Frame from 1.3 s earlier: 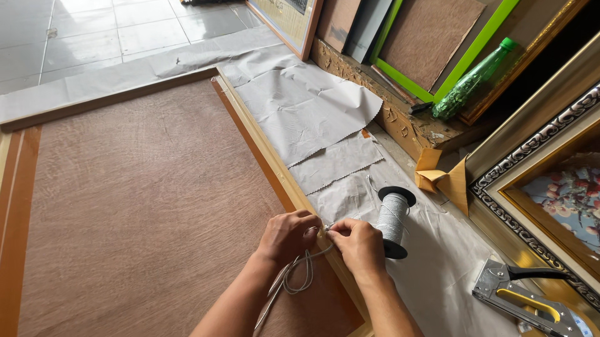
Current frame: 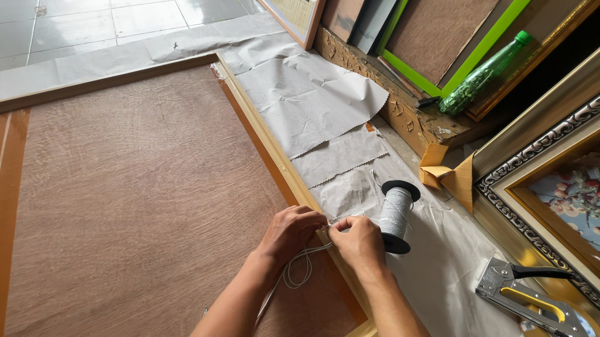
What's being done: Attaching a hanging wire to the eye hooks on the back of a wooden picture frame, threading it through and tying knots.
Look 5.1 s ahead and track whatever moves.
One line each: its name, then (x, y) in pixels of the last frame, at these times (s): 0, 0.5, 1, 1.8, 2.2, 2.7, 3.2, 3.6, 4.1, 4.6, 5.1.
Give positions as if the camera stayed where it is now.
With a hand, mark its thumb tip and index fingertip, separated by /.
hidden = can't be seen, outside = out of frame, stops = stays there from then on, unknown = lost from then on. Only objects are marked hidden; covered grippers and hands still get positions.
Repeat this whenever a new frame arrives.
right hand: (331, 230)/(332, 232) (328, 231)/(328, 234) (326, 228)/(330, 234) (323, 227)/(328, 230) (325, 227)/(329, 229) (326, 226)/(329, 227) (324, 226)/(327, 223) (328, 227)/(328, 221) stops

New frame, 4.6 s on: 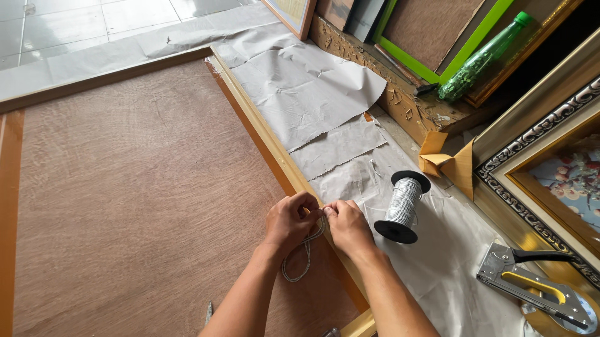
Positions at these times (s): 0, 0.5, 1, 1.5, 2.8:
right hand: (330, 208)/(328, 209) (327, 212)/(325, 208) (326, 212)/(320, 205) (333, 208)/(328, 204) (321, 200)/(322, 198)

